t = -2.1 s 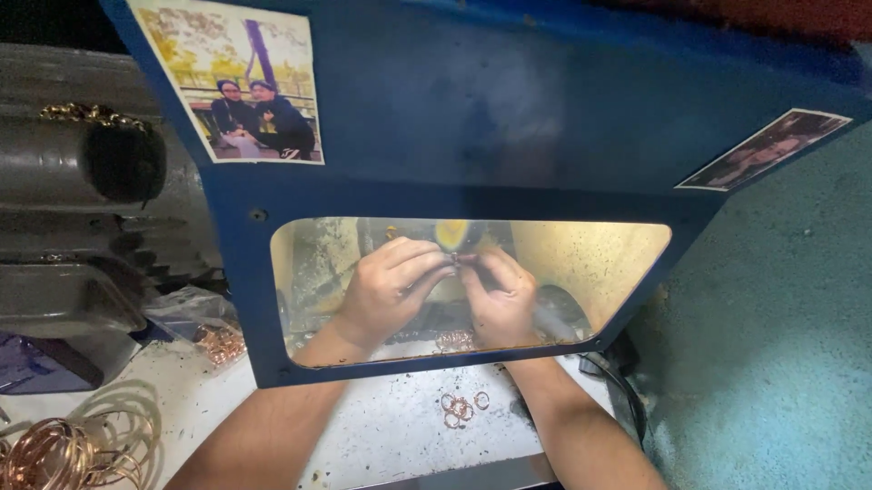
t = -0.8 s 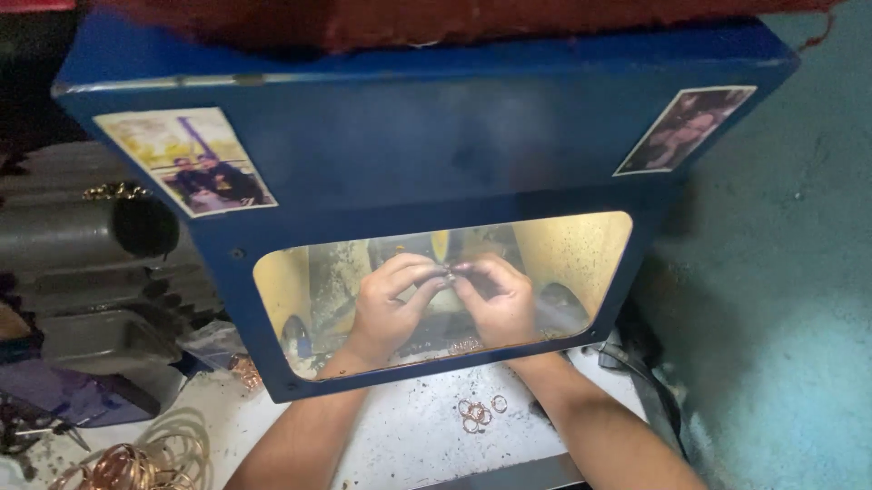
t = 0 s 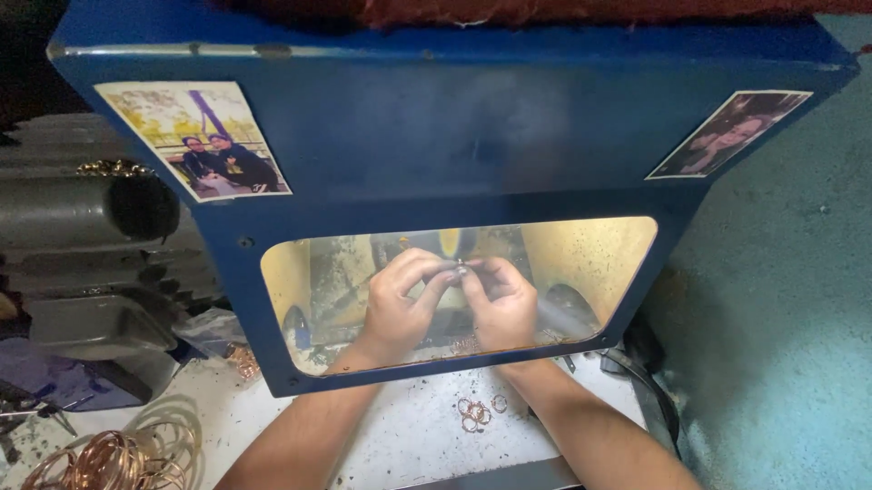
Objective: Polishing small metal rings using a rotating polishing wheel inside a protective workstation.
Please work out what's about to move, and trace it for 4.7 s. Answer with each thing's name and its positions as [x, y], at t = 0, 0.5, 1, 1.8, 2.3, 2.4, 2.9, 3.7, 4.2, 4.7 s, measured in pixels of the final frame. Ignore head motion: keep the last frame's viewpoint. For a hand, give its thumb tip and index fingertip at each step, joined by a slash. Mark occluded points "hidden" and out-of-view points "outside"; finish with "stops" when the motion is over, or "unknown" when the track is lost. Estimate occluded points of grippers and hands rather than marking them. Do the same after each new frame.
small rose-gold ring: [459, 265] [463, 270] [460, 270] [450, 262] [442, 302] [448, 309] hidden hidden hidden hidden
small rose-gold ring: [499, 403] [499, 403] [499, 403] [499, 403] [499, 403] [499, 403] [499, 403] [514, 408] [482, 294] [442, 258]
left hand: [455, 269]/[460, 269] [460, 276]/[460, 276] [458, 276]/[456, 274] [443, 260]/[446, 256] [415, 251]/[420, 246] [418, 249]/[424, 247] [443, 272]/[442, 265] [455, 293]/[453, 278] [458, 305]/[454, 274] [436, 256]/[435, 249]
right hand: [462, 270]/[464, 264] [465, 272]/[468, 267] [465, 271]/[465, 267] [438, 262]/[439, 263] [447, 302]/[445, 294] [450, 307]/[449, 299] [509, 341]/[498, 333] [511, 410]/[513, 404] [483, 301]/[489, 287] [451, 274]/[452, 257]

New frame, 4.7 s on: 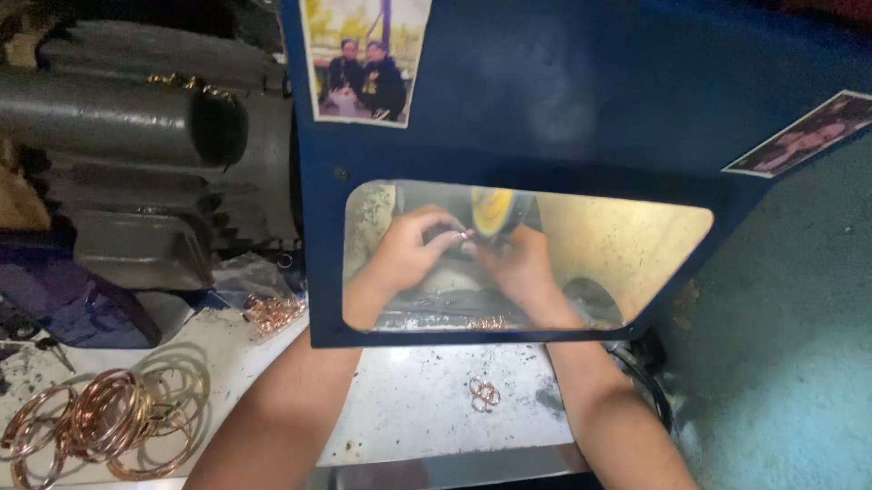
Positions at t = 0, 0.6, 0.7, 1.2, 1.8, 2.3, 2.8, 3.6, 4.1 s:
small rose-gold ring: [467, 235] hidden hidden hidden [454, 226] [477, 245] [478, 239] [480, 248] [475, 233]
green polishing compound bar: [498, 255] [504, 246] [502, 246] [504, 242] [479, 253] hidden hidden hidden hidden
left hand: [463, 232]/[462, 225] [435, 210]/[430, 198] [438, 211]/[430, 201] [441, 212]/[425, 206] [456, 221]/[449, 212] [472, 238]/[472, 227] [473, 231]/[477, 227] [475, 240]/[478, 235] [475, 231]/[476, 229]
right hand: [474, 252]/[476, 236] [477, 267]/[476, 237] [471, 263]/[477, 249] [470, 247]/[480, 249] [457, 262]/[471, 242] [476, 247]/[476, 238] [475, 243]/[470, 241] [476, 251]/[474, 245] [472, 238]/[466, 240]

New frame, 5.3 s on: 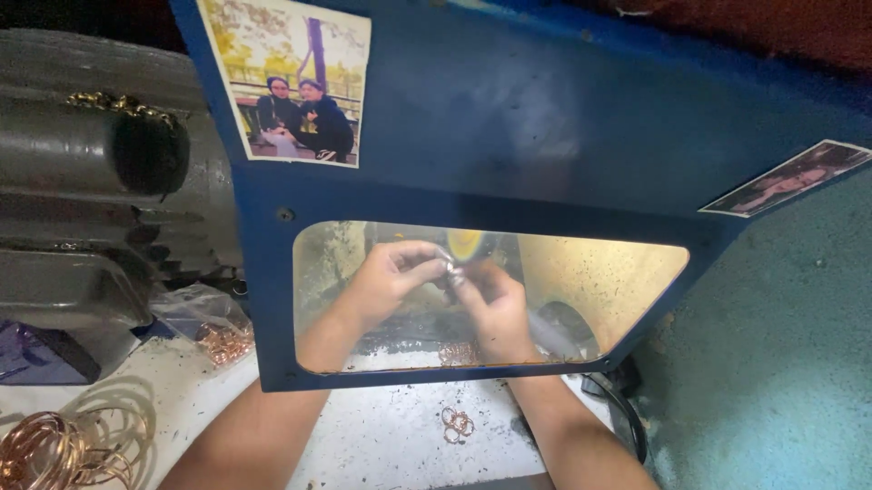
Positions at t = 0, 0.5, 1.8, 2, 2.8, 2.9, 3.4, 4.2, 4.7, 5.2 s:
small rose-gold ring: [452, 269] [452, 279] [453, 273] [457, 264] [463, 279] [464, 282] [459, 267] [452, 289] [445, 273] [442, 270]
left hand: [457, 263]/[462, 256] [452, 273]/[457, 271] [448, 264]/[454, 259] [452, 259]/[453, 258] [457, 274]/[464, 269] [458, 276]/[466, 270] [453, 261]/[455, 256] [443, 284]/[449, 279] [441, 271]/[447, 267] [435, 267]/[441, 259]
right hand: [447, 281]/[449, 276] [451, 278]/[457, 269] [449, 274]/[454, 271] [448, 271]/[447, 273] [463, 279]/[469, 275] [465, 281]/[470, 278] [457, 269]/[456, 274] [449, 291]/[457, 276] [452, 292]/[456, 280] [473, 276]/[468, 269]

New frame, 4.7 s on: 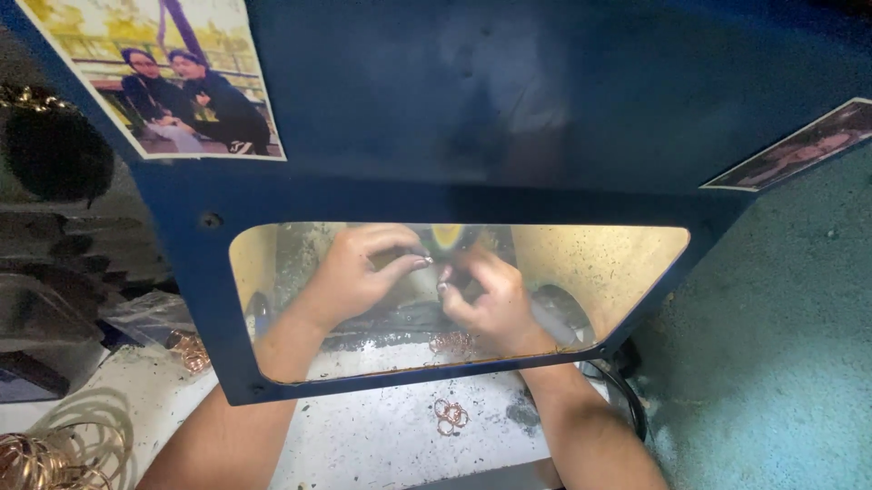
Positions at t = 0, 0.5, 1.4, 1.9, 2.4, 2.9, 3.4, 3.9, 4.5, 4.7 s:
small rose-gold ring: [428, 260] [424, 256] [433, 268] [438, 265] [444, 256] [447, 256] [448, 258] [447, 259] [442, 267] [440, 267]
left hand: [424, 258]/[430, 253] [417, 253]/[423, 245] [429, 262]/[435, 253] [435, 262]/[435, 250] [438, 254]/[442, 251] [441, 257]/[446, 255] [442, 259]/[449, 258] [441, 265]/[445, 259] stops
right hand: [437, 279]/[441, 266] [458, 260]/[452, 253] [429, 275]/[438, 260] [431, 272]/[440, 256] [436, 255]/[436, 250] [442, 261]/[442, 256] [439, 263]/[445, 256] [448, 267]/[449, 268] [439, 270]/[452, 261] [439, 273]/[445, 270]

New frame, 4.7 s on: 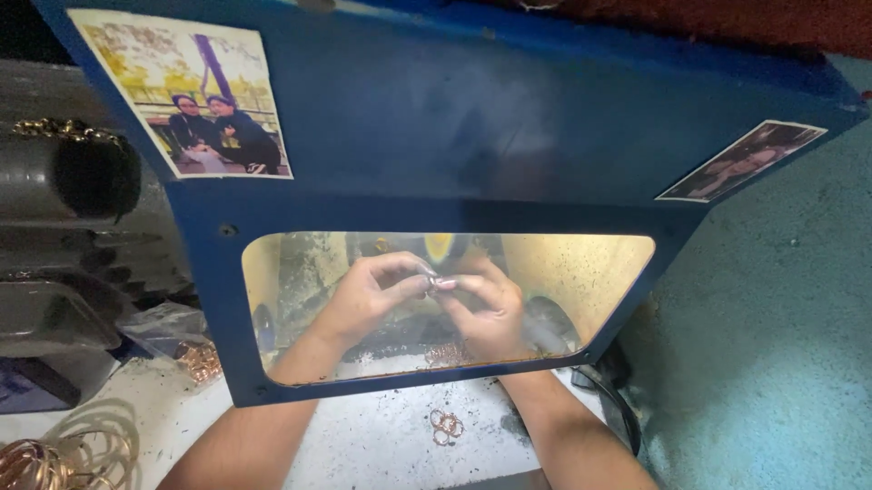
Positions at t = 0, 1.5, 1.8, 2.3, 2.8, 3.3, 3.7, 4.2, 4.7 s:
right hand: [432, 287]/[438, 284] [439, 273]/[440, 270] [449, 281]/[452, 275] [437, 287]/[443, 281] [442, 273]/[441, 271] stops

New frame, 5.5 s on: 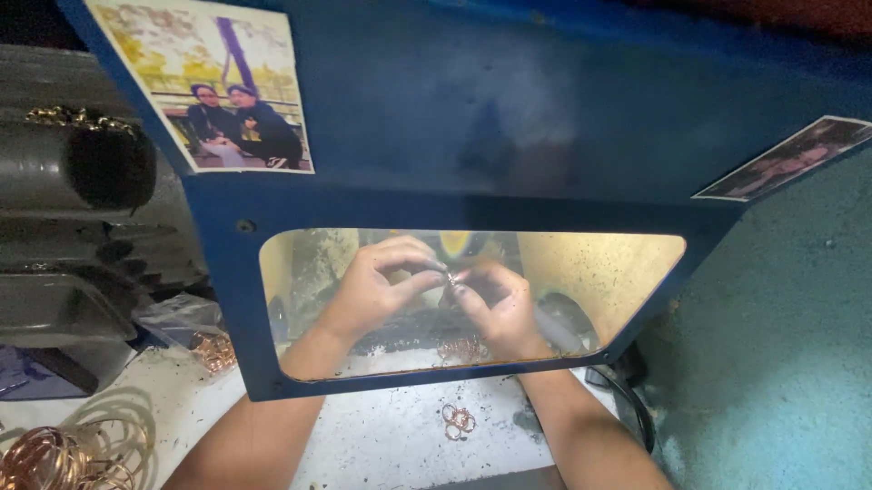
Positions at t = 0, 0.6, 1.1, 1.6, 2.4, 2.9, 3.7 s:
small rose-gold ring: hidden hidden hidden [470, 423] [472, 422] [472, 416] [494, 404]
left hand: [443, 273]/[445, 266] [446, 260]/[443, 259] [424, 266]/[426, 248] [440, 259]/[441, 257] stops
right hand: [456, 287]/[454, 282] [444, 267]/[440, 268] [454, 282]/[457, 270] [482, 343]/[486, 335] [478, 433]/[472, 423] [476, 444]/[473, 412] [497, 410]/[490, 400]

